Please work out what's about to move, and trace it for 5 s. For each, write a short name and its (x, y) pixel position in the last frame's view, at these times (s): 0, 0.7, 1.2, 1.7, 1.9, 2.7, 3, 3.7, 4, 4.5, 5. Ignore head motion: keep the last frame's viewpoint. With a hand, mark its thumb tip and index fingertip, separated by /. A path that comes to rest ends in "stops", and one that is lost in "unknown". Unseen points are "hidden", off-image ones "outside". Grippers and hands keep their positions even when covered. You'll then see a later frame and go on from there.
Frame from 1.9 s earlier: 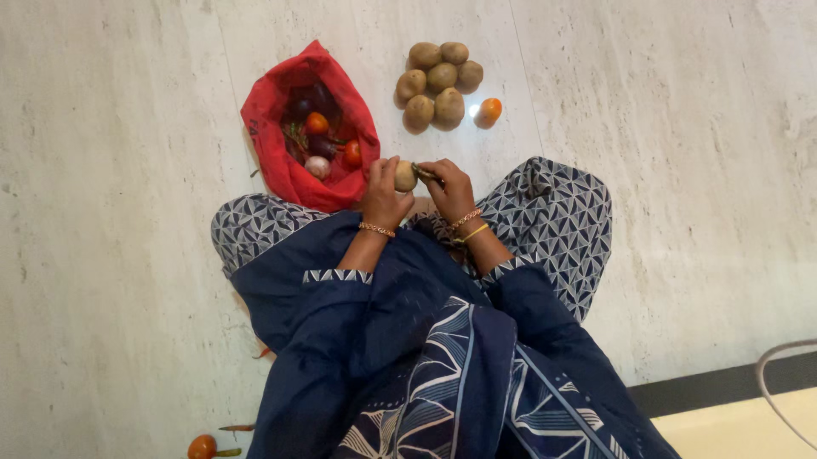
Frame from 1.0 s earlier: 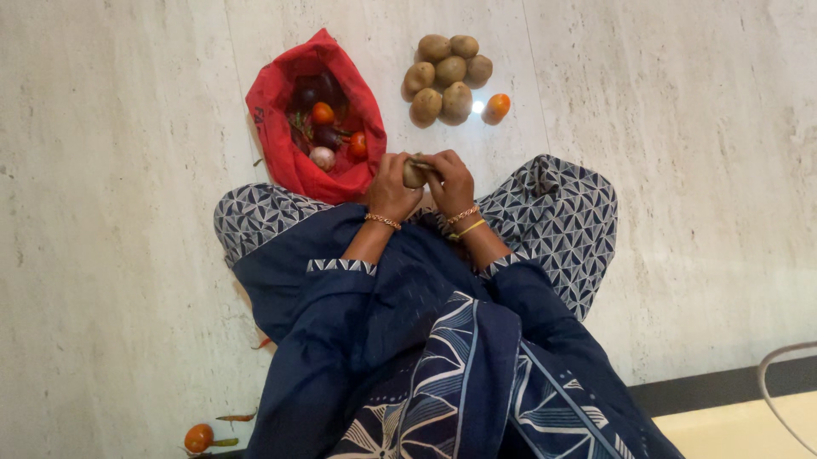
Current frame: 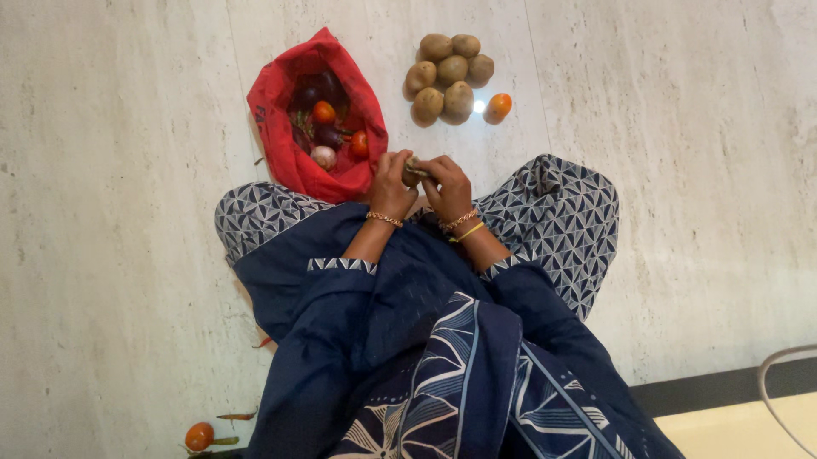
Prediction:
brown potato: (410, 172) (415, 173) (404, 164) (414, 169) (416, 169) (412, 178) (402, 169) (412, 165) (418, 99) (445, 72) (448, 70)
small folded dark green cloth: (417, 170) (424, 163) (421, 174) (439, 160) (437, 162) (434, 167) (411, 182) (443, 162) (442, 167) stops
left hand: (411, 182)/(411, 152) (418, 182)/(416, 152) (411, 175)/(402, 142) (428, 186)/(411, 153) (425, 176)/(417, 158) (400, 157)/(418, 182) (384, 152)/(407, 169) (399, 149)/(416, 169) (438, 108)/(424, 89) (432, 89)/(438, 73) (336, 125)/(322, 104)
right hand: (424, 178)/(417, 164) (429, 170)/(425, 156) (420, 178)/(415, 166) (434, 162)/(434, 152) (434, 166)/(433, 153) (430, 168)/(428, 156) (415, 186)/(408, 173) (439, 163)/(440, 154) (439, 170)/(441, 161) (435, 170)/(435, 162) (433, 173)/(433, 165)

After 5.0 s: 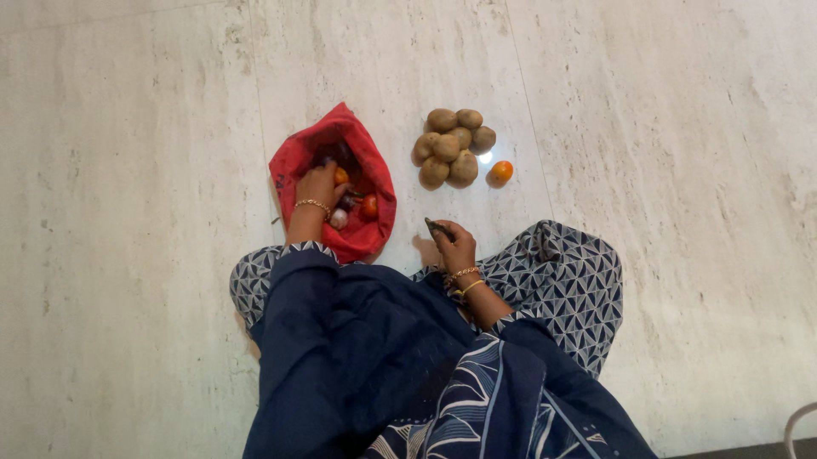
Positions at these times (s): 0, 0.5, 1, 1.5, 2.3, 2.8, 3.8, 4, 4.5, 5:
small orange-red tomato: (340, 176) (362, 179) (418, 225) (420, 223) (425, 226) (414, 219) (423, 227) (431, 231) (429, 232) (434, 224)
left hand: (345, 187)/(332, 169) (364, 187)/(361, 167) (426, 233)/(424, 213) (423, 233)/(422, 211) (429, 232)/(429, 212) (426, 222)/(423, 209) (434, 230)/(434, 213) (434, 237)/(437, 215) (445, 238)/(445, 220) (431, 214)/(431, 208)

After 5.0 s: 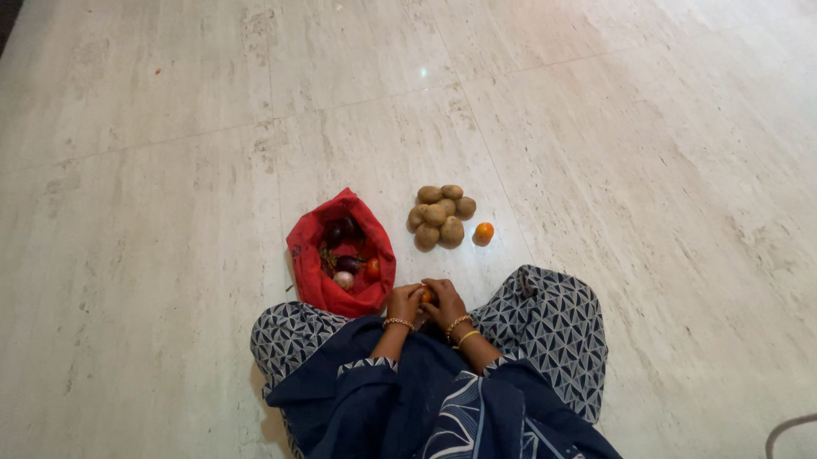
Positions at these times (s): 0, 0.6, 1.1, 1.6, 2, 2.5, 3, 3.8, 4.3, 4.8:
small orange-red tomato: (426, 296) (494, 241) (492, 234) stops
larger red tomato: (371, 268) (375, 272) (376, 270) (379, 249) (406, 266) (424, 291) (426, 281) (425, 286) (422, 292) (421, 300)
small folded dark green cloth: hidden hidden (500, 235) (506, 229) (475, 254) (437, 288) (445, 285) (443, 291) (435, 291) (425, 294)
left hand: (424, 288)/(424, 283) (369, 281)/(370, 271) (376, 288)/(369, 265) (384, 268)/(371, 246) (405, 286)/(401, 265) (429, 302)/(425, 288) (426, 295)/(424, 278) (431, 300)/(425, 285) (428, 304)/(424, 288) (431, 312)/(425, 297)
right hand: (425, 307)/(425, 282) (481, 247)/(493, 235) (497, 237)/(494, 232) (502, 230)/(500, 223) (477, 259)/(477, 243) (440, 286)/(435, 279) (445, 286)/(438, 276) (440, 289)/(434, 279) (439, 296)/(429, 282) (436, 296)/(423, 289)

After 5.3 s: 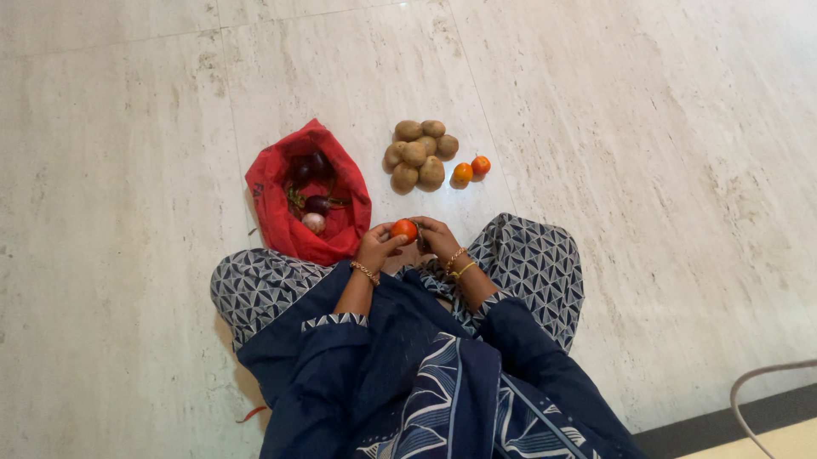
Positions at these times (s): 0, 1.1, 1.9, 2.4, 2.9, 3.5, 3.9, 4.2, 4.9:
larger red tomato: (403, 231) (390, 229) (403, 236) (393, 233) (407, 237) (388, 233) (399, 228) (408, 228) (485, 186)
small folded dark green cloth: (420, 235) (401, 237) (415, 231) (403, 233) (413, 229) (392, 226) (412, 239) (420, 233) (495, 190)
left hand: (403, 238)/(399, 227) (391, 228)/(391, 228) (396, 227)/(405, 229) (378, 220)/(401, 231) (405, 236)/(412, 244) (396, 241)/(388, 219) (408, 238)/(396, 214) (408, 242)/(401, 208) (335, 210)/(331, 197)
right hand: (419, 231)/(406, 221) (408, 240)/(400, 215) (416, 234)/(408, 215) (412, 238)/(403, 226) (423, 234)/(410, 222) (393, 250)/(384, 230) (417, 225)/(404, 218) (407, 239)/(409, 218) (470, 189)/(488, 180)

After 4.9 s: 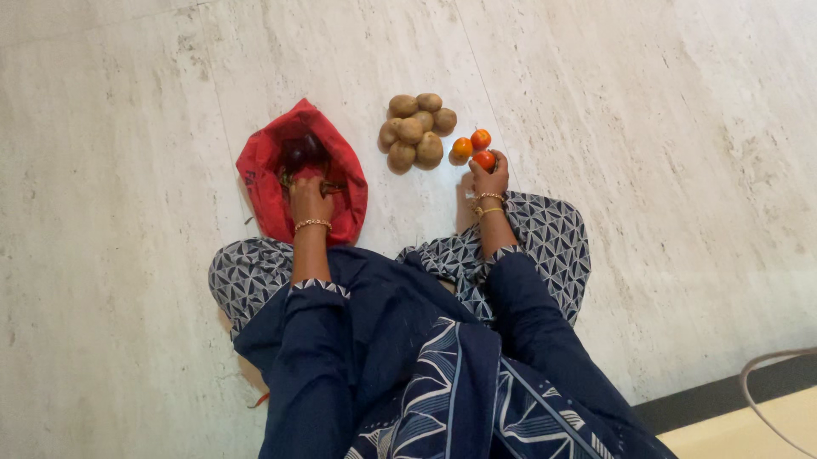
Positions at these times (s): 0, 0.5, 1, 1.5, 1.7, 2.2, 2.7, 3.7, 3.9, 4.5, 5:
small purple eggplant: (324, 187) (319, 184) (313, 179) (324, 187) (339, 199) (355, 211) (372, 224) (404, 232) (411, 231) (424, 242) (414, 236)
small folded dark green cloth: (497, 161) (491, 158) (480, 170) hidden hidden hidden hidden hidden (430, 221) (432, 225) (427, 228)
left hand: (326, 191)/(322, 177) (322, 201)/(315, 182) (330, 183)/(308, 165) (322, 179)/(320, 169) (326, 183)/(336, 178) (346, 193)/(357, 185) (388, 214)/(374, 204) (407, 234)/(401, 214) (413, 240)/(405, 215) (425, 256)/(420, 225) (416, 248)/(411, 222)
right hand: (469, 161)/(489, 150) (481, 156)/(491, 146) (481, 171)/(478, 160) (393, 257)/(388, 253) (429, 244)/(426, 242) (478, 251)/(473, 242) (433, 289)/(427, 281) (412, 240)/(408, 220) (427, 227)/(430, 203) (437, 228)/(430, 220) (430, 231)/(421, 222)

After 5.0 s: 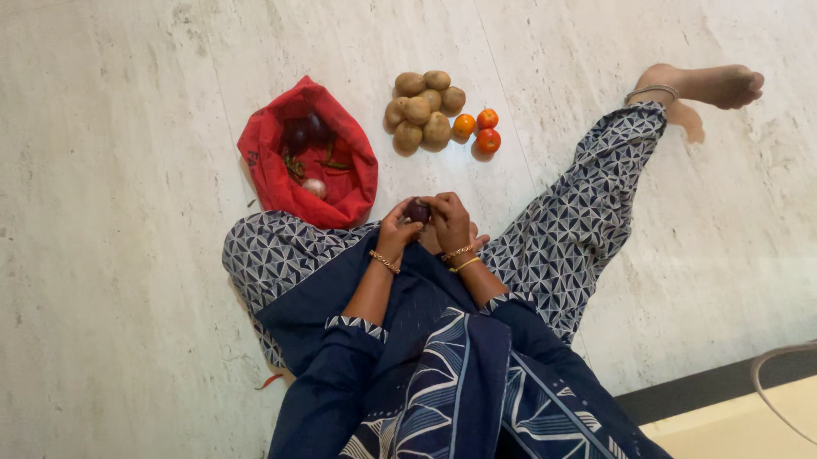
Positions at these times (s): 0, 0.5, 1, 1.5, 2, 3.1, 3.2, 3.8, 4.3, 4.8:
small purple eggplant: (417, 212) (408, 212) (412, 213) (401, 214) (403, 214) (502, 181) (483, 181) stops
small folded dark green cloth: (430, 205) (419, 210) (424, 205) (414, 207) (421, 206) (517, 169) (521, 171) (438, 208) hidden hidden
left hand: (419, 226)/(414, 200) (410, 223)/(409, 201) (416, 222)/(415, 201) (408, 219)/(409, 199) (417, 218)/(412, 206) (439, 256)/(441, 256) (431, 256)/(430, 256) (412, 272)/(413, 257) (432, 269)/(415, 263) (414, 246)/(415, 239)
right hand: (433, 208)/(424, 198) (426, 213)/(417, 203) (432, 211)/(422, 201) (423, 212)/(414, 203) (426, 211)/(421, 201) (509, 168)/(516, 163) (522, 167)/(522, 160) (447, 203)/(441, 200) (435, 255)/(441, 255) (420, 254)/(430, 253)

